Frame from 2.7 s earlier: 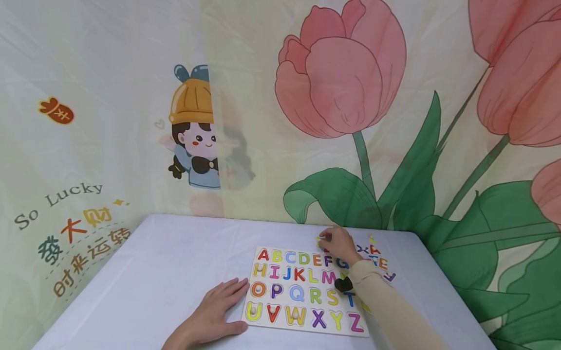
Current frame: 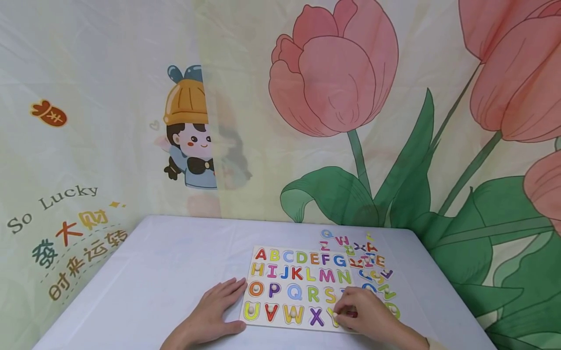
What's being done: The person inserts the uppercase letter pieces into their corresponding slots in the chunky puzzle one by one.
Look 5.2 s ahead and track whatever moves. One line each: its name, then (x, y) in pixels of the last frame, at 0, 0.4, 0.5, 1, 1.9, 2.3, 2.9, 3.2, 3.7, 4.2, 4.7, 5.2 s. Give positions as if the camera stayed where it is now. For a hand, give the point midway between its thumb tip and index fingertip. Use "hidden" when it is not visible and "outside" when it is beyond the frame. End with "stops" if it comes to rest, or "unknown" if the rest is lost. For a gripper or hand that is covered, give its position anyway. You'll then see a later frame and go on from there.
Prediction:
pink letter Z piece: (324, 246) (324, 246) (324, 246) (324, 246) (325, 245) (324, 245) (330, 254) (341, 268) (350, 300) (352, 317) stops
right hand: (331, 321) (331, 322) (331, 321) (331, 320) (322, 246) (322, 246) (328, 255) (338, 268) (347, 300) (348, 319) (349, 323) (348, 305)

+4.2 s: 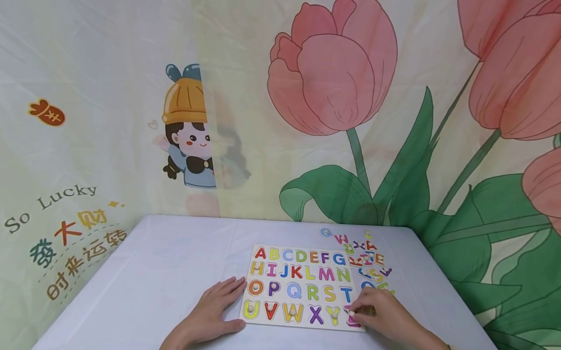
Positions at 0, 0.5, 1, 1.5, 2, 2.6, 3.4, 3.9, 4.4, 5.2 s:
light blue letter Q piece: (326, 232) (326, 232) (326, 232) (326, 232) (326, 232) (325, 232) (320, 239) (311, 258) (297, 281) (292, 290)
right hand: (347, 318) (348, 321) (347, 304) (335, 244) (328, 230) (325, 233) (319, 240) (310, 261) (296, 281) (289, 290)

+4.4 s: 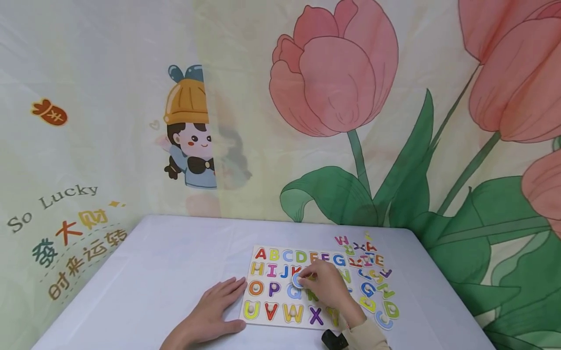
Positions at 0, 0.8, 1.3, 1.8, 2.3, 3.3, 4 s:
pink letter M piece: (342, 240) (342, 240) (342, 240) (342, 240) (342, 240) (340, 241) (309, 239)
right hand: (296, 282) (290, 291) (290, 292) (290, 289) (330, 252) (341, 241) (309, 240)

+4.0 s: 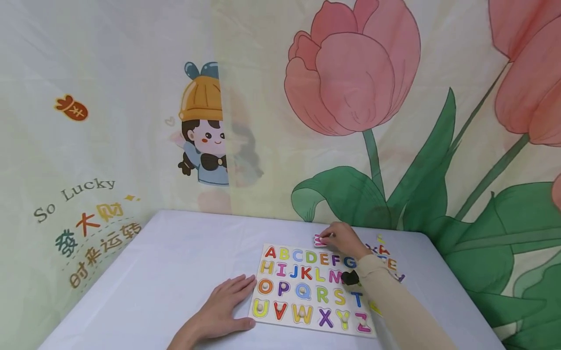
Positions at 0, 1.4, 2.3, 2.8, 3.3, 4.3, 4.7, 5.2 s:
pink letter M piece: (320, 240) (317, 242) (325, 251) (333, 268) (337, 276) stops
right hand: (319, 240) (316, 242) (324, 251) (331, 268) (333, 275) (342, 265) (367, 250) (373, 252)

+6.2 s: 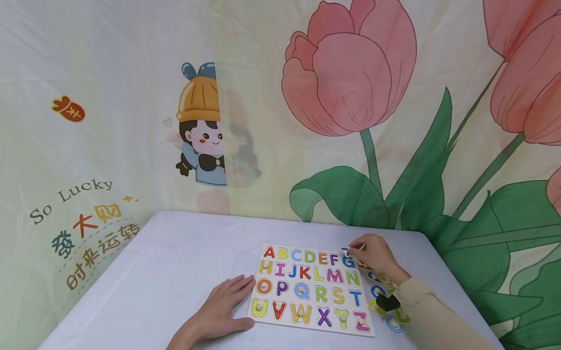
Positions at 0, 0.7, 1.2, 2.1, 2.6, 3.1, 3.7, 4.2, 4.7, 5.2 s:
purple letter X piece: (348, 252) (325, 287) (324, 312) stops
green letter R piece: (359, 251) (359, 251) (359, 251) (359, 251) (359, 251) (359, 251) (359, 251) (352, 246) stops
right hand: (349, 250) (324, 288) (320, 311) (320, 318) (335, 286) (360, 251) (357, 253) (352, 246) (349, 246) (349, 242)

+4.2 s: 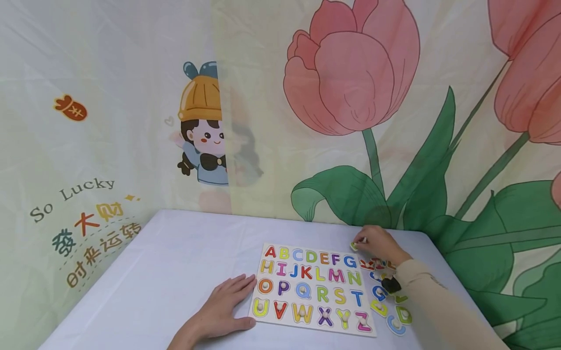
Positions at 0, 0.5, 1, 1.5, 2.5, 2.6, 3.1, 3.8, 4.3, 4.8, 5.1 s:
green letter R piece: (354, 246) (353, 245) (352, 243) (352, 244) (335, 258) (330, 262) (321, 287) (321, 292) stops
right hand: (354, 247) (351, 246) (351, 242) (352, 245) (333, 257) (330, 262) (318, 286) (317, 294) (346, 270) (365, 266) (365, 268)

